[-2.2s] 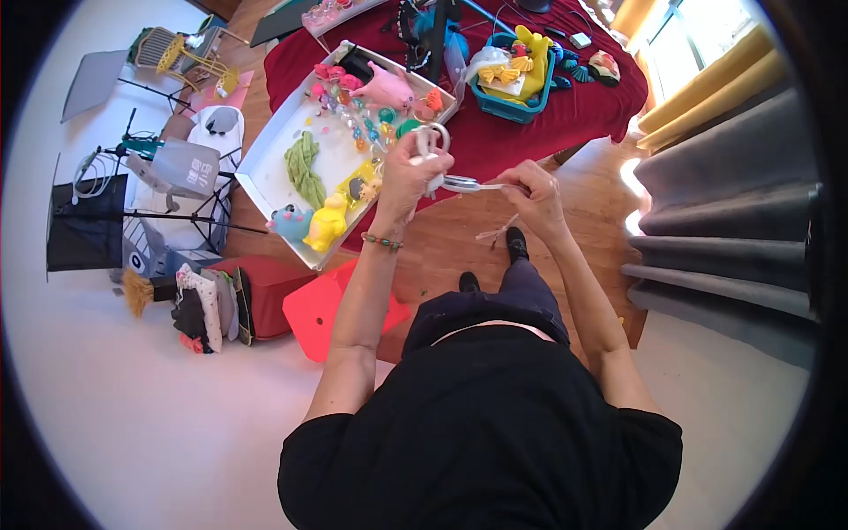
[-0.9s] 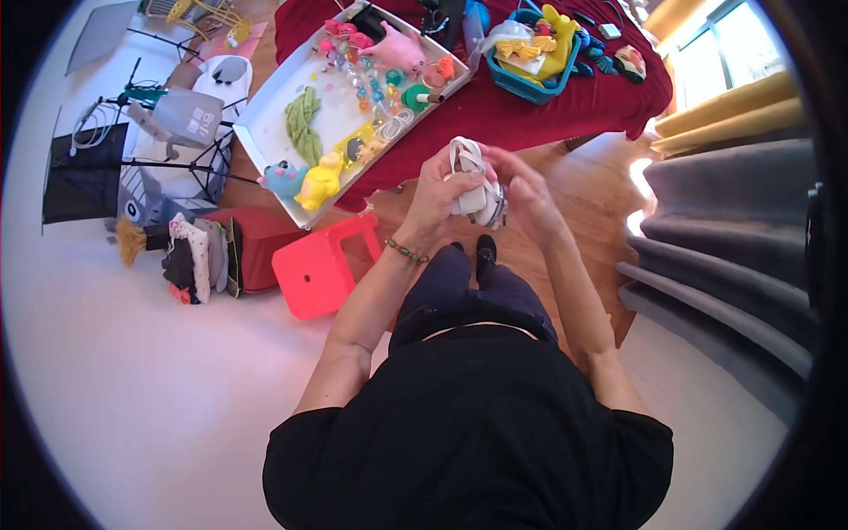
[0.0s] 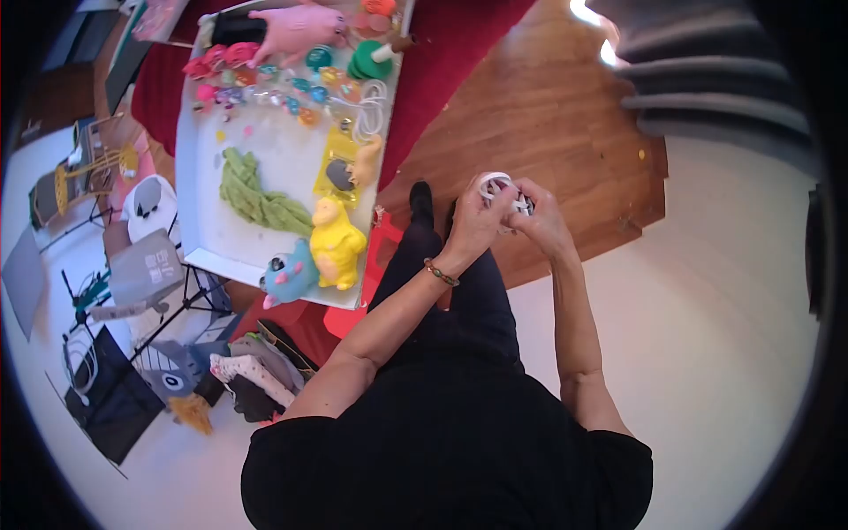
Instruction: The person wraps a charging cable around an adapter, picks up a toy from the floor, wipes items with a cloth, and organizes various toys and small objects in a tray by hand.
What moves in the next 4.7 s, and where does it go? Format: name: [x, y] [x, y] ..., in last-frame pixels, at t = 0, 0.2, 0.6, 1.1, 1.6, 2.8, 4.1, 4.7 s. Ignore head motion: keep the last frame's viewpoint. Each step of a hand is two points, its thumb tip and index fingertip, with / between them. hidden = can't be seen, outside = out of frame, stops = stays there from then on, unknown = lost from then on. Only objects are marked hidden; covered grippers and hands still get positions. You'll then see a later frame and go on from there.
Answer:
white charger with cable: [504, 196] [514, 219] [494, 231] [442, 306] [392, 321] [362, 276] [385, 289] [397, 294]
left hand: [510, 189]/[508, 182] [501, 196]/[510, 195] [482, 213]/[493, 213] [445, 291]/[458, 293] [392, 299]/[399, 304] [365, 297]/[371, 303] [371, 269]/[376, 270] [396, 297]/[393, 269]
right hand: [502, 212]/[501, 190] [544, 208]/[526, 195] [517, 237]/[512, 228] [487, 299]/[489, 298] [526, 377]/[527, 376] [485, 285]/[486, 285] [398, 313]/[401, 309] [410, 317]/[411, 313]

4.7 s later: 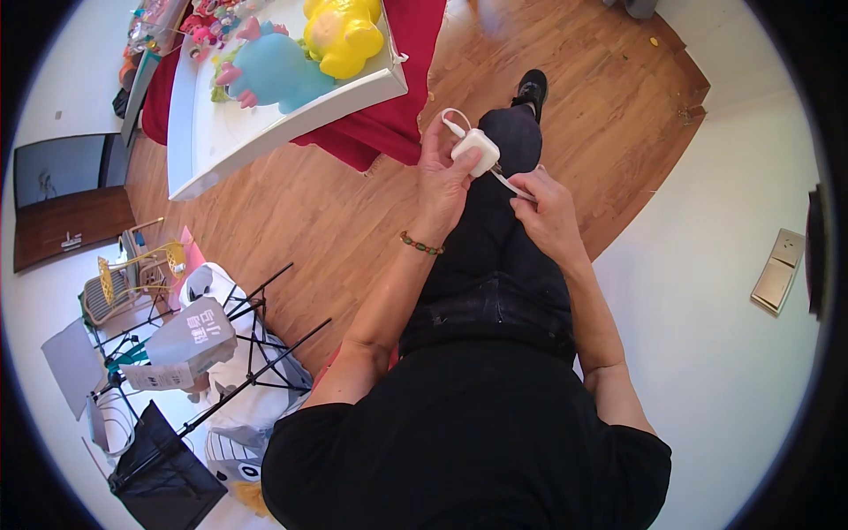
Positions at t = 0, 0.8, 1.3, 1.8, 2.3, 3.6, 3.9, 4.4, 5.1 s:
white charger with cable: [476, 152] [501, 172] [506, 181] [486, 149] [485, 141] [494, 154] [484, 196] [498, 223] [516, 187]
left hand: [475, 148]/[452, 114] [507, 175]/[516, 141] [506, 184]/[513, 163] [479, 142]/[471, 133] [487, 138]/[472, 126] [500, 150]/[493, 139] [497, 189]/[499, 180] [485, 221]/[500, 205] [513, 198]/[503, 148]
right hand: [516, 197]/[513, 185] [539, 177]/[532, 171] [531, 156]/[526, 157] [500, 201]/[502, 184] [509, 194]/[509, 190] [520, 172]/[521, 170] [506, 193]/[491, 193] [543, 165]/[522, 174] [534, 162]/[521, 152]

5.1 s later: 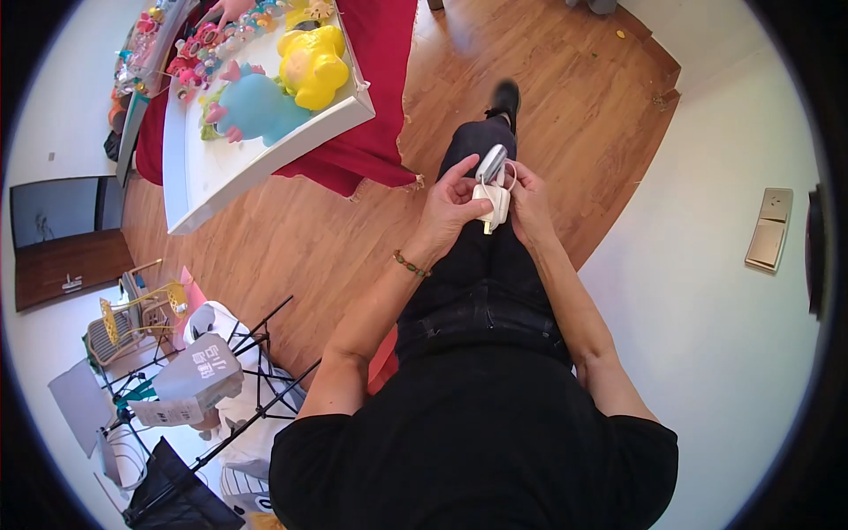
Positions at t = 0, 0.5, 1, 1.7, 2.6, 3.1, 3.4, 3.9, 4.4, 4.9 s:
white charger with cable: [492, 193] [502, 182] [484, 163] [463, 149] [448, 150] [456, 145] [437, 149] [452, 154] [460, 159] [481, 188]
left hand: [488, 204]/[474, 158] [498, 190]/[489, 162] [483, 165]/[479, 165] [456, 149]/[460, 142] [434, 143]/[445, 139] [444, 144]/[445, 127] [428, 142]/[441, 137] [444, 149]/[440, 139] [455, 154]/[456, 150] [475, 182]/[486, 173]
right hand: [505, 168]/[493, 160] [514, 160]/[504, 157] [506, 162]/[489, 165] [482, 179]/[488, 151] [468, 205]/[467, 196] [482, 194]/[482, 189] [481, 204]/[479, 199] [478, 190]/[472, 185] [491, 191]/[486, 184] [508, 164]/[507, 151]

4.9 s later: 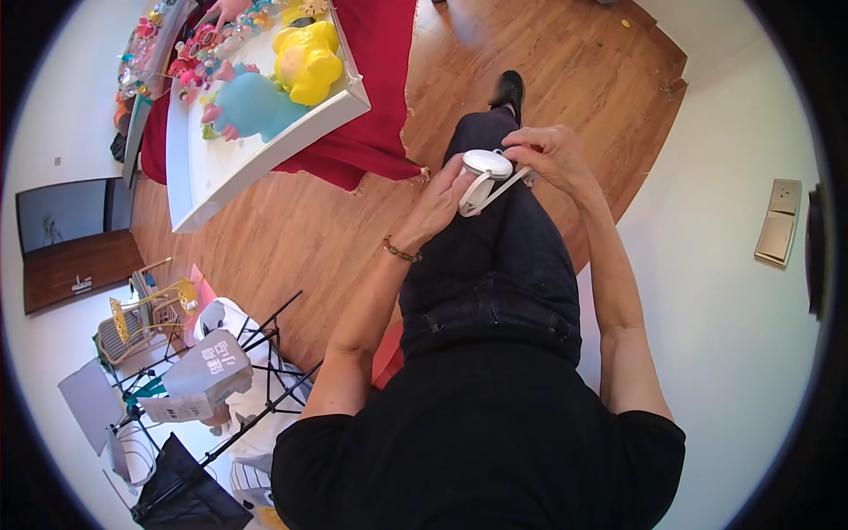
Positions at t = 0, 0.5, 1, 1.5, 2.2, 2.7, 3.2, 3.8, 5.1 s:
white charger with cable: [482, 179] [489, 187] [485, 183] [493, 190] [474, 135] [490, 160] [474, 144] [487, 170] [482, 155]
left hand: [476, 173]/[487, 164] [483, 179]/[488, 173] [494, 201]/[492, 172] [484, 211]/[491, 173] [478, 143]/[464, 125] [479, 176]/[484, 140] [459, 151]/[465, 130] [478, 175]/[482, 143] [477, 154]/[480, 144]
right hand: [509, 154]/[508, 141] [517, 185]/[506, 164] [510, 186]/[506, 171] [531, 163]/[533, 156] [493, 190]/[487, 181] [524, 177]/[522, 165] [505, 174]/[502, 173] [521, 182]/[512, 166] [500, 172]/[499, 163]

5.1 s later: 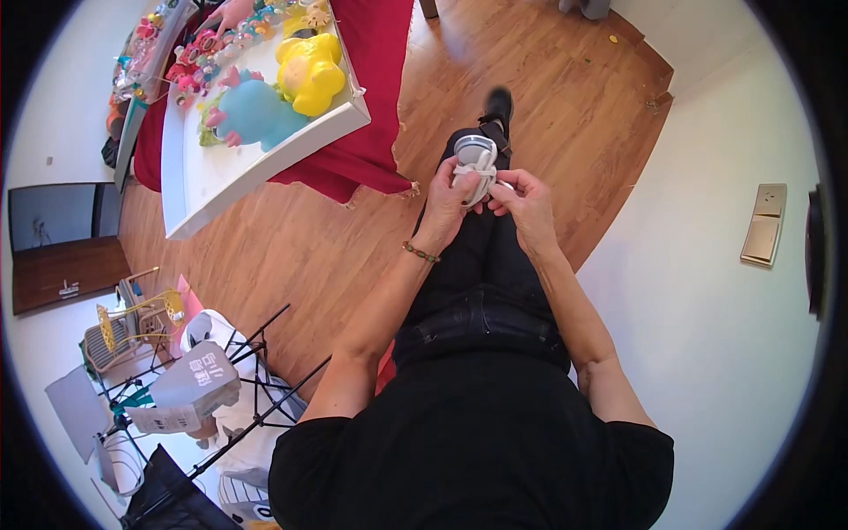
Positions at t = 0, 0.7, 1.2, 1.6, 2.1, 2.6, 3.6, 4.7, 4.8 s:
white charger with cable: [474, 168] [464, 177] [472, 178] [472, 176] [477, 166] [480, 174] [487, 173] [487, 193] [488, 195]
left hand: [471, 168]/[473, 158] [435, 165]/[470, 169] [444, 169]/[478, 175] [452, 169]/[476, 173] [461, 165]/[484, 167] [451, 165]/[488, 166] [456, 168]/[480, 163] [478, 190]/[478, 184] [478, 191]/[478, 185]
right hand: [493, 185]/[491, 177] [518, 180]/[492, 186] [529, 177]/[519, 162] [491, 204]/[490, 173] [488, 205]/[488, 172] [510, 197]/[506, 187] [511, 190]/[512, 184] [494, 206]/[494, 197] [493, 207]/[493, 198]

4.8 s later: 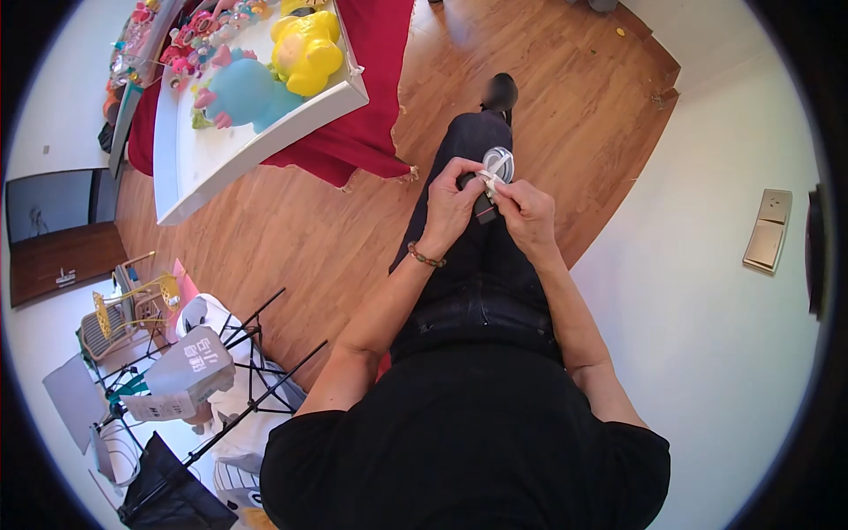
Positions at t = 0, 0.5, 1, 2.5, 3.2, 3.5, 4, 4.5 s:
white charger with cable: [492, 183] [485, 185] [471, 191] [459, 178] [452, 179] stops
left hand: [481, 178]/[480, 171] [472, 181]/[470, 176] [457, 188]/[454, 188] [455, 188]/[449, 183] [444, 189]/[440, 184] [446, 179]/[437, 163] [446, 183]/[441, 179] [447, 180]/[443, 177]
right hand: [496, 195]/[497, 186] [490, 195]/[491, 187] [484, 200]/[485, 192] [466, 186]/[472, 184] [461, 194]/[459, 191] [463, 191]/[461, 186] [455, 183]/[460, 179] [457, 189]/[463, 181]

